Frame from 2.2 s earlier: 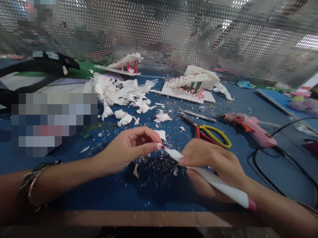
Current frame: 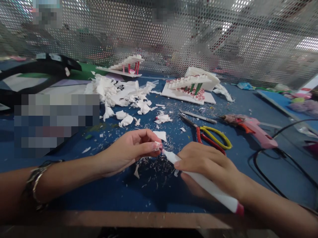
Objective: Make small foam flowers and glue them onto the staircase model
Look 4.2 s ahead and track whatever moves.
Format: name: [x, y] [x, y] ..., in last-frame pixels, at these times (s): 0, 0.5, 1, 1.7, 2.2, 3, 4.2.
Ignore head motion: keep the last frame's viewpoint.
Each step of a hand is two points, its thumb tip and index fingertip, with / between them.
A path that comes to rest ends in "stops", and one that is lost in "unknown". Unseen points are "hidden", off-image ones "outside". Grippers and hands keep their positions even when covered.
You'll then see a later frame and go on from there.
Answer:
white marker with pink end: [203, 180] [201, 179] [207, 182] [203, 176] [212, 173] [194, 171] [204, 165]
small white-pink foam flower: [158, 146] [156, 146] hidden hidden hidden [153, 139] [158, 137]
left hand: [162, 148]/[159, 147] [160, 147]/[154, 147] [88, 101]/[88, 109] [155, 140]/[147, 150] [159, 138]/[152, 144] [155, 140]/[170, 142] [161, 135]/[161, 139]
right hand: [184, 172]/[179, 174] [185, 168]/[179, 172] [190, 169]/[181, 173] [188, 166]/[179, 167] [193, 167]/[184, 164] [185, 177]/[166, 163] [193, 169]/[176, 154]

